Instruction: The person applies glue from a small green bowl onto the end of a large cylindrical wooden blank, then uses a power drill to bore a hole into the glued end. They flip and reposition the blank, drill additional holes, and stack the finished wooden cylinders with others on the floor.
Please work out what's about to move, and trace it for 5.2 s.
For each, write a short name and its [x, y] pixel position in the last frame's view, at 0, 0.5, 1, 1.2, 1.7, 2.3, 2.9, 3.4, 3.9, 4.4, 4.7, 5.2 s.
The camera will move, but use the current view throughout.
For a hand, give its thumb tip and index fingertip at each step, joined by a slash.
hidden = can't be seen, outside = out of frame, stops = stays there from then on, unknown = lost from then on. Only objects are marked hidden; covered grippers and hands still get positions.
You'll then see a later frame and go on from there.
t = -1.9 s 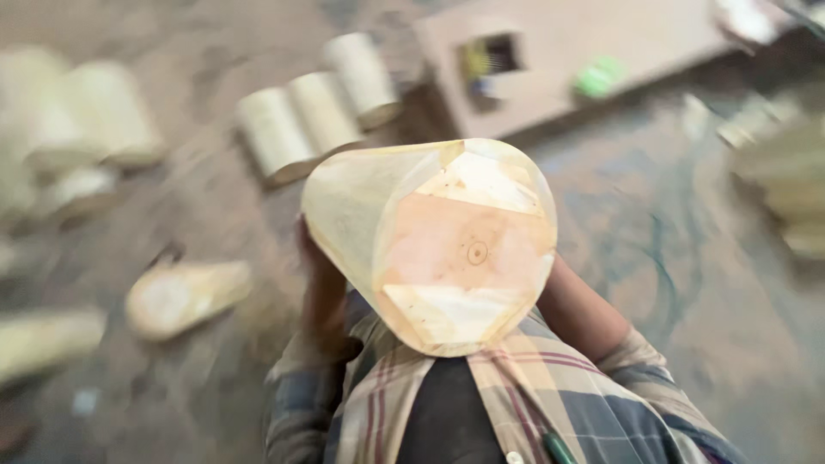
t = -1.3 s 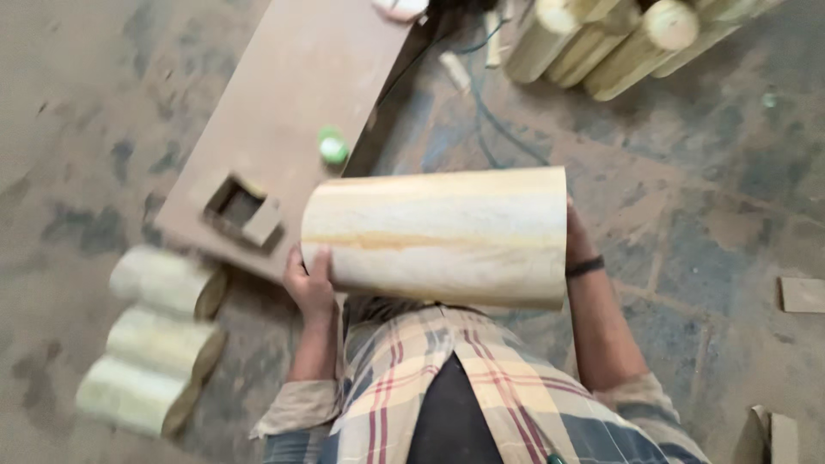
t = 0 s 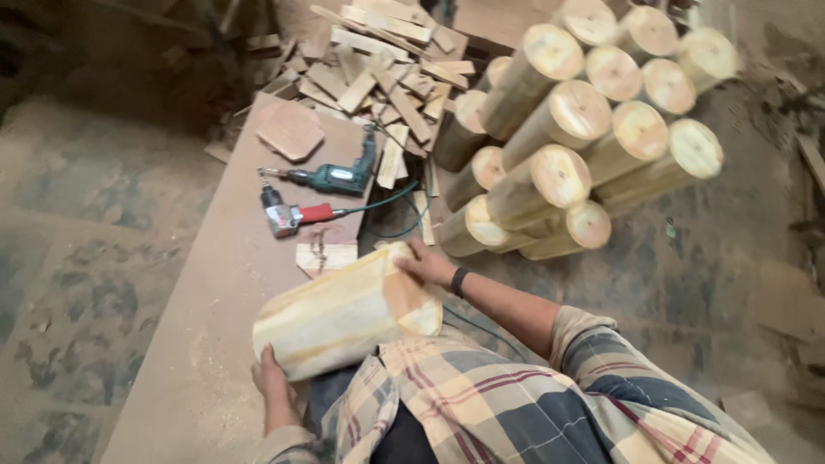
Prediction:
large wooden cylinder: [348, 312] [290, 318] [247, 315] [252, 303] [240, 281] [239, 298] [237, 315] stops
teal electric drill: [338, 175] [338, 175] [338, 175] [338, 175] [334, 181] [360, 204] [349, 240] [360, 269] [349, 249] [341, 230] [343, 231] [348, 226]
left hand: [266, 339]/[268, 341] [237, 331]/[243, 324] [231, 334]/[205, 329] [230, 332]/[203, 335] [245, 302]/[192, 314] [249, 314]/[197, 325] [220, 261]/[239, 231] [226, 288]/[242, 256] [211, 279]/[217, 260] [219, 259]/[217, 247] [223, 257]/[221, 252] [210, 246]/[226, 255]
right hand: [398, 256]/[405, 237] [321, 297]/[298, 260] [278, 296]/[231, 264] [276, 276]/[254, 236] [330, 195]/[323, 154] [340, 209]/[331, 177] [358, 269]/[314, 220] [374, 297]/[331, 243] [359, 275]/[313, 232] [356, 252]/[305, 213] [361, 247]/[308, 215] [364, 245]/[314, 211]

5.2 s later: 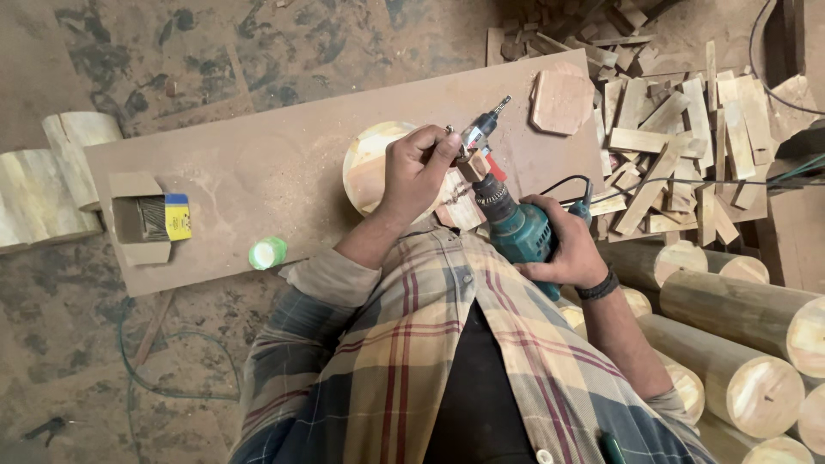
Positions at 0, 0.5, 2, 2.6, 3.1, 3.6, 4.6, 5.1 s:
teal electric drill: [518, 229] [522, 222] [508, 179] [518, 184] [514, 178] [487, 162] [488, 154] [500, 190]
left hand: [456, 137]/[452, 153] [449, 162]/[450, 158] [423, 140]/[493, 141] [449, 154]/[506, 152] [444, 153]/[496, 146] [421, 160]/[469, 154] [487, 129]/[479, 115] [427, 130]/[418, 124]
right hand: [519, 267]/[526, 201] [523, 262]/[524, 198] [572, 233]/[558, 194] [571, 229]/[551, 187] [565, 221]/[548, 175] [523, 196]/[497, 135] [579, 182]/[582, 151] [604, 199]/[568, 156]

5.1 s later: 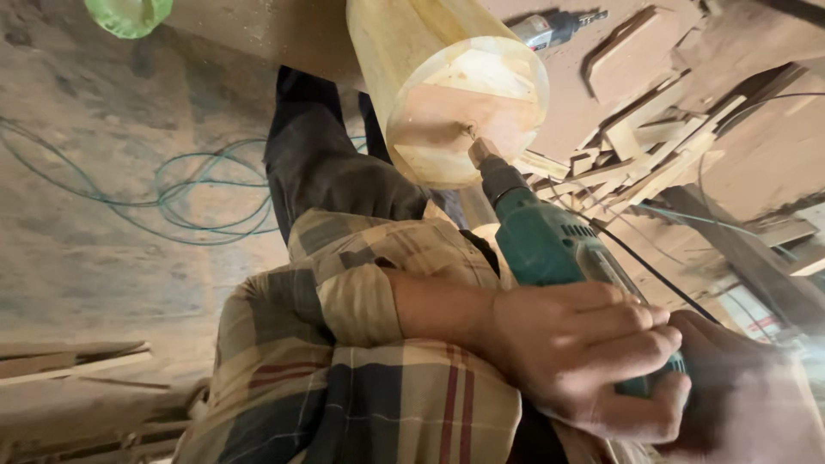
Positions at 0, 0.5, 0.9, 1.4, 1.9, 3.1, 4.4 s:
teal electric drill: [561, 258] [558, 264] [558, 264] [553, 254] [551, 252] [546, 237] [597, 253]
left hand: [665, 387]/[669, 378] [666, 371]/[656, 375] [660, 355]/[655, 366] [660, 340]/[642, 324] [659, 342]/[642, 298] [640, 322]/[640, 310] [688, 445]/[684, 422]
right hand: [653, 403]/[658, 327] [654, 379]/[651, 330] [666, 382]/[657, 335] [656, 367]/[654, 326] [657, 350]/[656, 328] [641, 344]/[642, 313] [676, 378]/[677, 322]

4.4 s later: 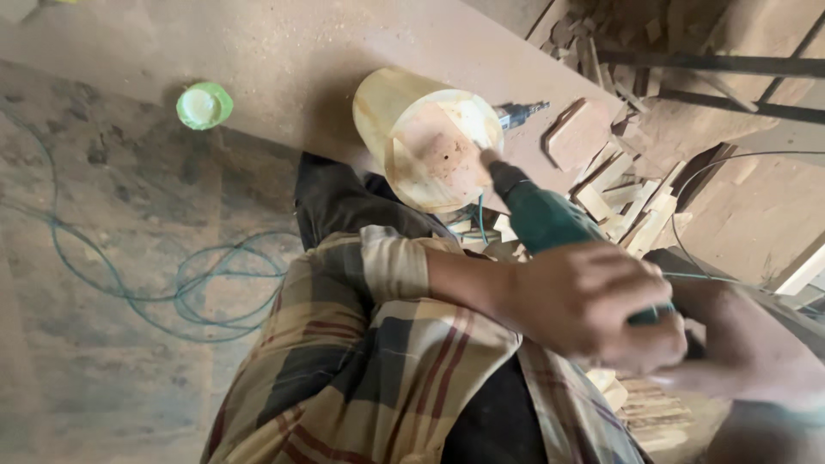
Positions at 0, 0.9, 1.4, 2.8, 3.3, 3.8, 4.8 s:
large wooden cylinder: [425, 135] [409, 135] [409, 135] [414, 126] [410, 121] [418, 127] [422, 134]
teal electric drill: [561, 232] [509, 266] [509, 185] hidden hidden hidden hidden
left hand: [658, 348]/[649, 328] [397, 151]/[357, 105] [381, 151]/[350, 111] [128, 36]/outside unknown
right hand: [660, 342]/[650, 298] [515, 246]/[524, 243] [500, 185]/[522, 180] [446, 116]/[484, 89] [442, 129]/[480, 101] [450, 127]/[487, 100] [438, 124]/[473, 96]

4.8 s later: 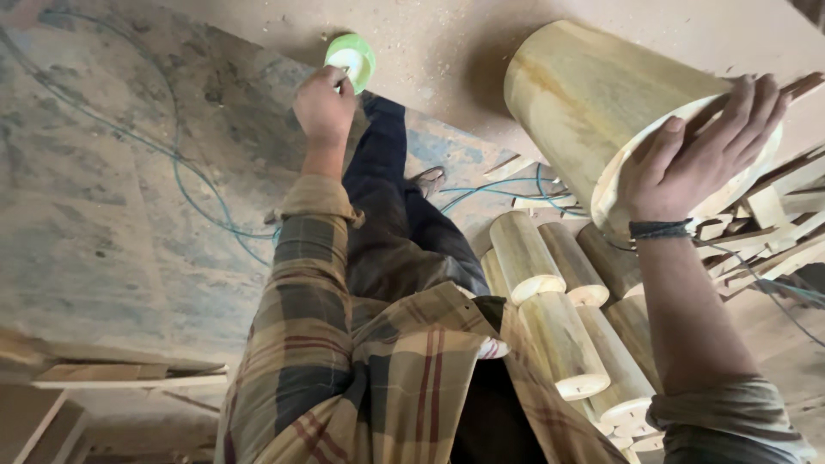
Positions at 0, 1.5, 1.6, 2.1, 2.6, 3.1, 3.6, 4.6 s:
large wooden cylinder: [625, 119] [634, 113] [634, 111] [663, 126] [704, 181] [680, 142] [630, 127] [777, 312]
silver impact wrench with red handle: [716, 94] [716, 94] [716, 94] [716, 94] [716, 94] [706, 117] [679, 124] outside
long screw: [340, 80] [339, 93] [332, 88] [326, 82] [537, 106] [714, 47] [712, 51] outside
left hand: [346, 76]/[342, 74] [335, 100]/[329, 96] [328, 98]/[322, 94] [338, 80]/[334, 76] [528, 132]/[525, 138] [723, 67]/[691, 56] [719, 79]/[676, 67] [815, 153]/[812, 146]
right hand: [680, 117]/[747, 78] [674, 123]/[744, 82] [673, 124]/[743, 83] [664, 113]/[725, 75] [623, 136]/[685, 102] [645, 162]/[670, 146] [637, 137]/[658, 136] outside/[776, 439]

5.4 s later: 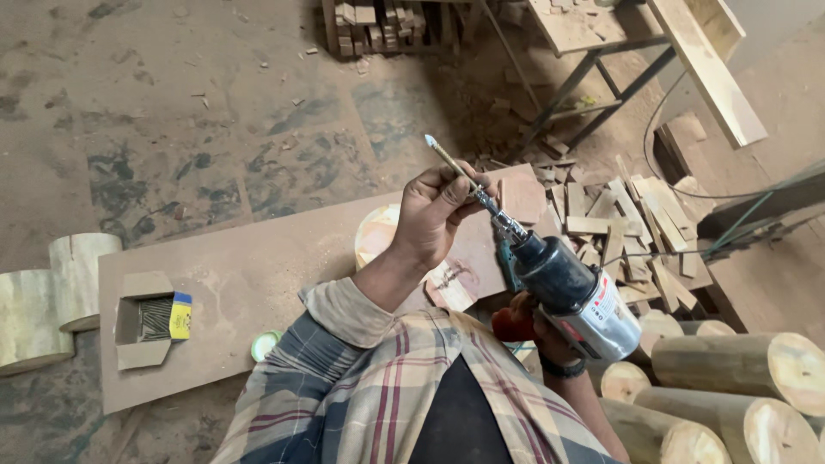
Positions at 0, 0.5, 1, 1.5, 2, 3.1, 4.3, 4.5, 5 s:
silver impact wrench with red handle: [574, 296] [570, 287] [556, 288] [546, 291] [542, 284] [530, 298] [510, 304] [508, 312] [461, 311]
long screw: [450, 161] [458, 147] [451, 153] [449, 149] [441, 151] [438, 165] [424, 175] [429, 181] [406, 186]
left hand: [462, 180]/[472, 174] [468, 168]/[480, 163] [460, 160]/[479, 166] [457, 161]/[467, 168] [451, 159]/[464, 165] [446, 171]/[453, 179] [431, 180]/[442, 187] [428, 188]/[441, 194] [408, 195]/[418, 203]
right hand: [551, 300]/[551, 274] [545, 293]/[543, 269] [541, 295]/[539, 270] [532, 297]/[530, 272] [531, 291]/[526, 267] [524, 304]/[520, 279] [513, 303]/[507, 278] [513, 310]/[507, 284] [479, 340]/[484, 311]

